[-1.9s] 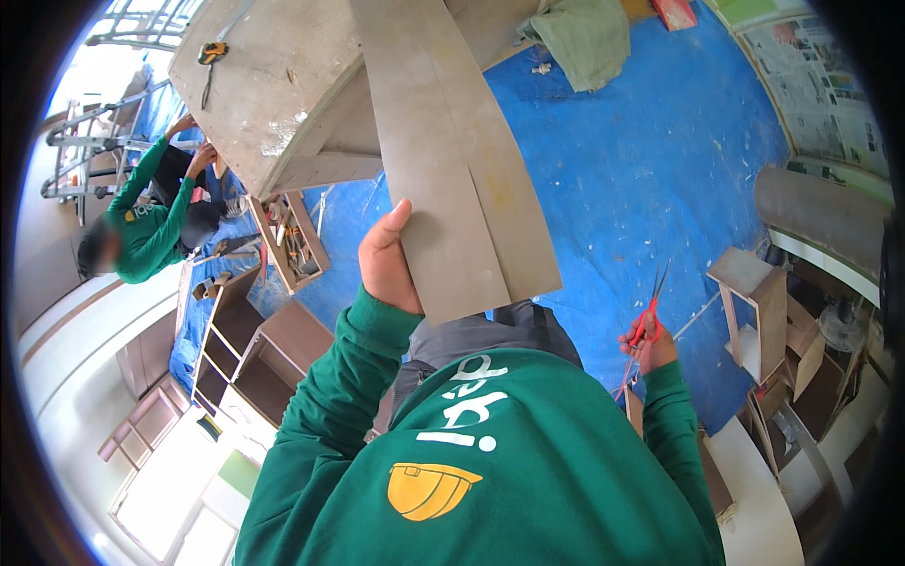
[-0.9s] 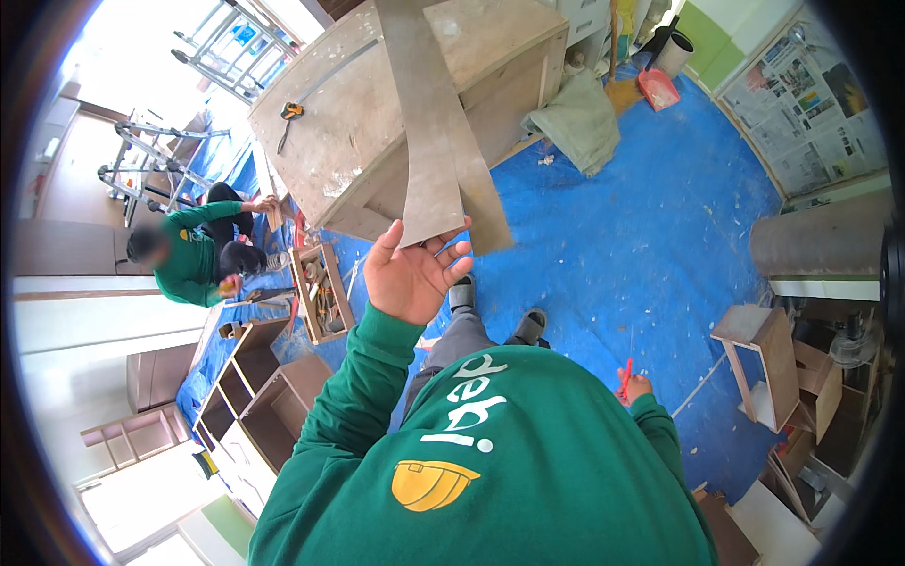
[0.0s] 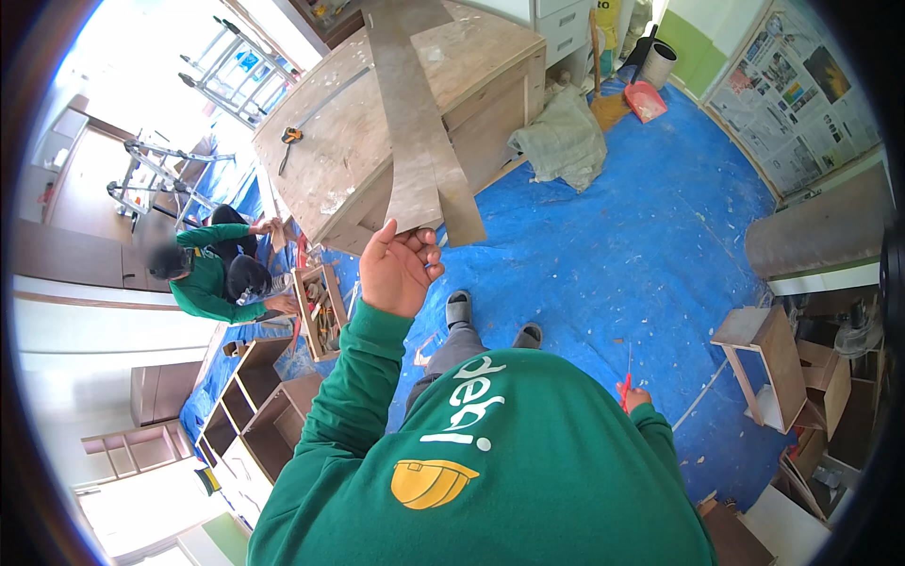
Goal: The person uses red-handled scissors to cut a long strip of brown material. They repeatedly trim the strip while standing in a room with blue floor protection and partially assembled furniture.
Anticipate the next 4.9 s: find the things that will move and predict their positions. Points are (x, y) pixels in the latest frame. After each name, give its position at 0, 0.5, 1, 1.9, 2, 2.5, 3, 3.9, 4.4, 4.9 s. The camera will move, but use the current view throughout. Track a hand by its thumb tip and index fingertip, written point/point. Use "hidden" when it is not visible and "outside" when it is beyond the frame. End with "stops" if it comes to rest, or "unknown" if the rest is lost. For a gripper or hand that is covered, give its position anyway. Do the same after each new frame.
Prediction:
long brown laminate strip: (413, 113) (406, 101) (396, 102) (402, 118) (409, 128) (416, 129) (419, 125) (420, 114) (415, 108) (428, 95)
red-handled scissors: (626, 383) (628, 378) (627, 377) (626, 377) (627, 374) (632, 365) (633, 385) stops
left hand: (390, 220)/(422, 225) (397, 198)/(427, 198) (394, 180)/(427, 180) (413, 259)/(438, 254) (421, 278)/(444, 276) (449, 281)/(450, 282) (449, 279)/(449, 282) (454, 237)/(454, 244) (470, 245)/(467, 247) (455, 207)/(449, 202)
right hand: (617, 385)/(620, 395) (617, 381)/(623, 391) (617, 383)/(622, 392) (616, 381)/(624, 392) (615, 379)/(623, 389) (621, 376)/(628, 381) (620, 396)/(632, 404) (631, 389)/(638, 398) (623, 391)/(630, 402) (625, 392)/(634, 405)

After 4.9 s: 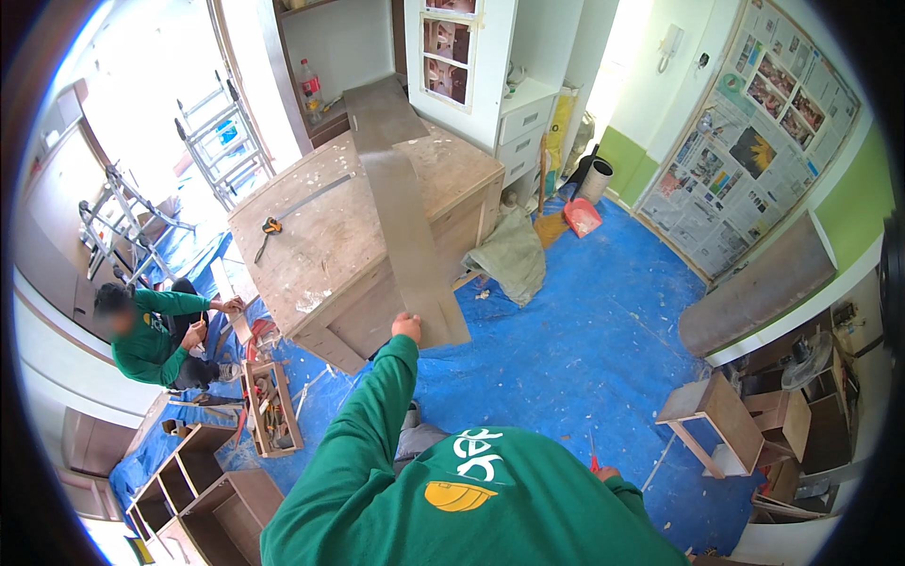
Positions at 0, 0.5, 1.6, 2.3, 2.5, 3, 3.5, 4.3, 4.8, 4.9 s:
long brown laminate strip: (402, 212) (388, 223) (386, 226) (396, 229) stops
red-handled scissors: (594, 461) (585, 466) (572, 464) (567, 472) (564, 476) (565, 473) (553, 485) (555, 477) stops
left hand: (416, 319)/(410, 314) (412, 354)/(409, 351) (411, 365)/(410, 358) (414, 360)/(409, 356) (413, 359)/(408, 356) (416, 366)/(409, 361) (410, 352)/(409, 362) stops
right hand: (583, 473)/(593, 483) (572, 474)/(582, 485) (561, 466)/(564, 476) (556, 479)/(565, 483) (553, 486)/(559, 488) (555, 479)/(556, 483) (552, 486)/(552, 492) stops

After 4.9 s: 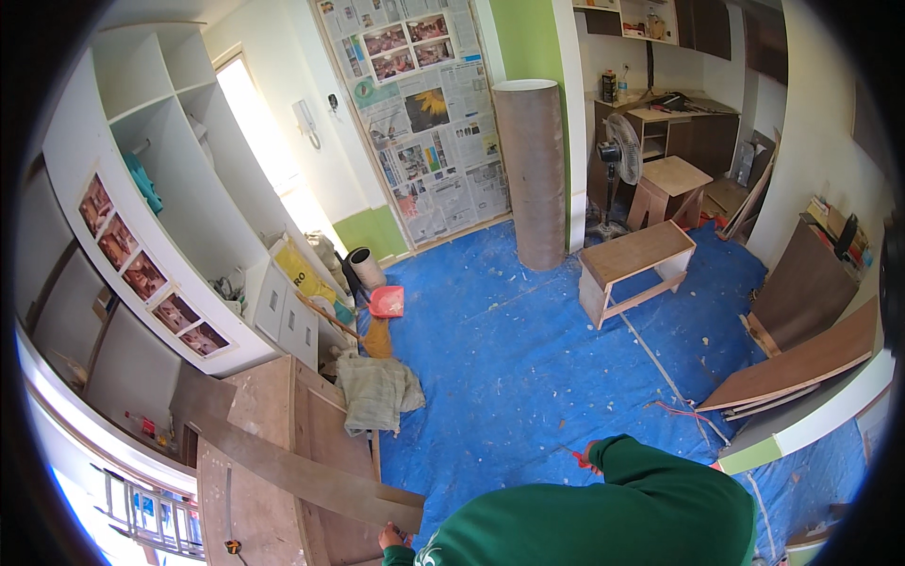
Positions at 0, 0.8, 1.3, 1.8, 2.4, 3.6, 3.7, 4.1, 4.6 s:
red-handled scissors: (580, 457) (574, 453) (574, 463) (573, 447) (570, 477) hidden hidden hidden hidden
right hand: (580, 466)/(587, 469) (578, 464)/(586, 464) (574, 471)/(582, 472) (576, 460)/(586, 454) (567, 484)/(574, 480) (557, 492)/(563, 489) (558, 492)/(563, 489) (557, 488)/(561, 484) (575, 493)/(576, 491)

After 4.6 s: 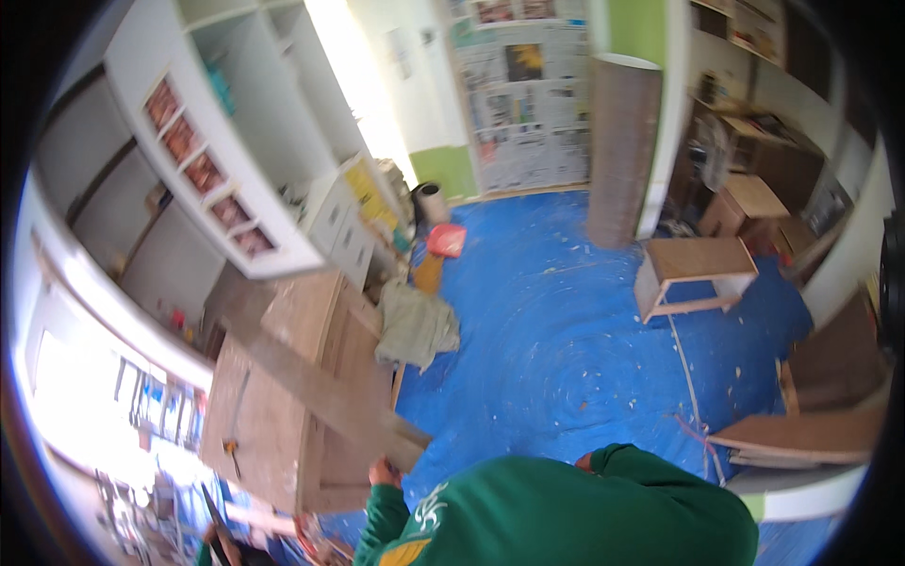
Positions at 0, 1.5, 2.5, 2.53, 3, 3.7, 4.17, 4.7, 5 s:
long brown laminate strip: (311, 386) (308, 385) (351, 407) (351, 408) (359, 417) stops
red-handled scissors: hidden (525, 416) (421, 437) (419, 437) (405, 430) (405, 426) (398, 423) stops
left hand: (379, 455)/(386, 459) (367, 434)/(379, 432) (378, 438)/(391, 437) (377, 437)/(391, 436) (370, 435)/(385, 435) (359, 430)/(376, 427) stops
right hand: (575, 479)/(576, 477) (525, 425)/(528, 425) (417, 441)/(437, 452) (415, 440)/(434, 451) (398, 433)/(417, 444) (404, 435)/(407, 441) (397, 430)/(401, 437) (390, 431)/(398, 437) (388, 433)/(400, 440)

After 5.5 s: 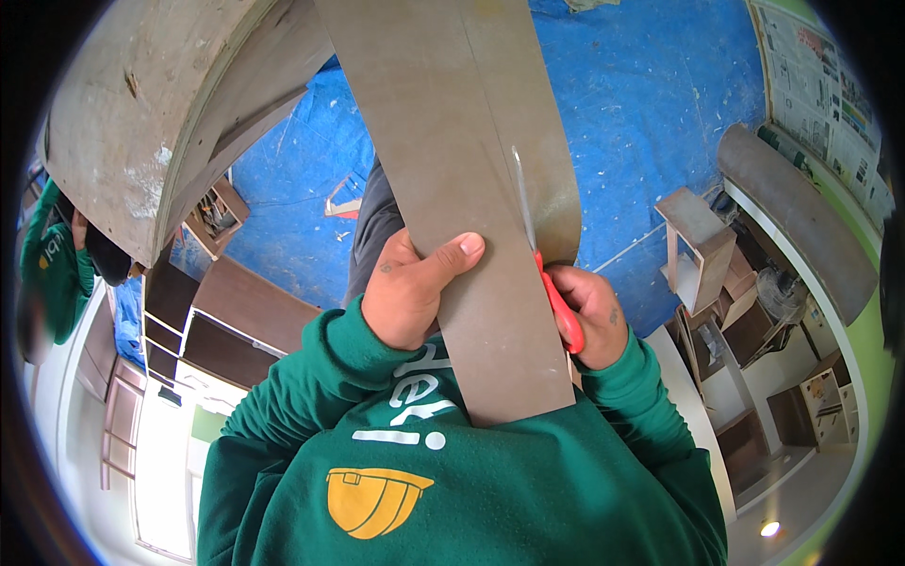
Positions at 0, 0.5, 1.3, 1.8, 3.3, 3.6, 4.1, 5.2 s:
left hand: (476, 239)/(487, 224) (473, 235)/(487, 221) (473, 235)/(484, 224) (472, 238)/(485, 229) (474, 251)/(479, 224) (477, 261)/(484, 235) (473, 253)/(479, 227) (467, 249)/(484, 236)

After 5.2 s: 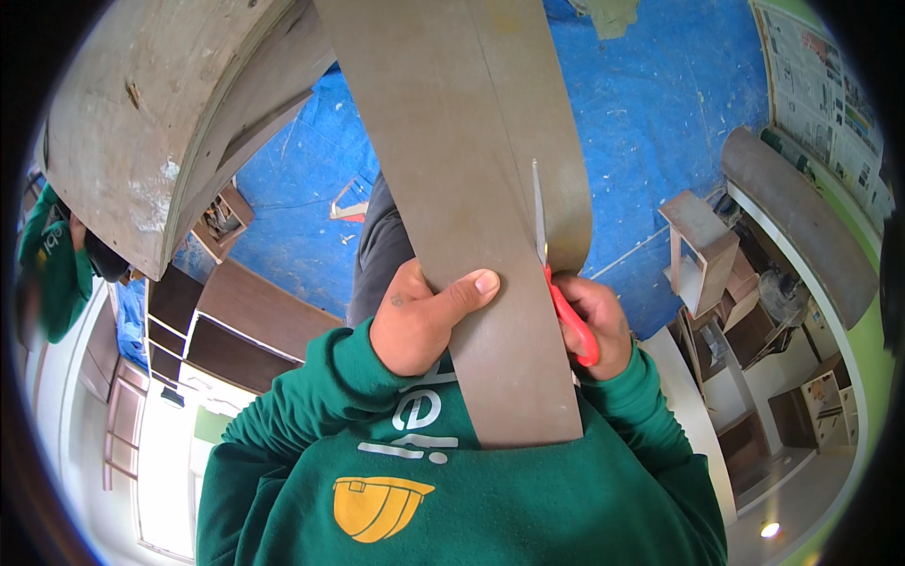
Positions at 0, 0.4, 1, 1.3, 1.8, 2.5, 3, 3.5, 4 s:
red-handled scissors: (552, 283) (549, 280) (548, 284) (548, 285) (545, 283) (544, 283) (541, 278) (541, 279) (537, 296)
left hand: (489, 271)/(503, 255) (487, 270)/(502, 257) (490, 276)/(496, 250) (492, 283)/(495, 253) (488, 283)/(493, 252) (486, 283)/(495, 255) (486, 283)/(496, 255) (486, 284)/(495, 253) (464, 270)/(485, 252)
right hand: (541, 322)/(532, 296) (542, 318)/(529, 298) (537, 321)/(527, 306) (538, 322)/(527, 307) (533, 324)/(523, 307) (531, 323)/(520, 306) (532, 320)/(520, 305) (530, 320)/(518, 306) (532, 341)/(518, 320)

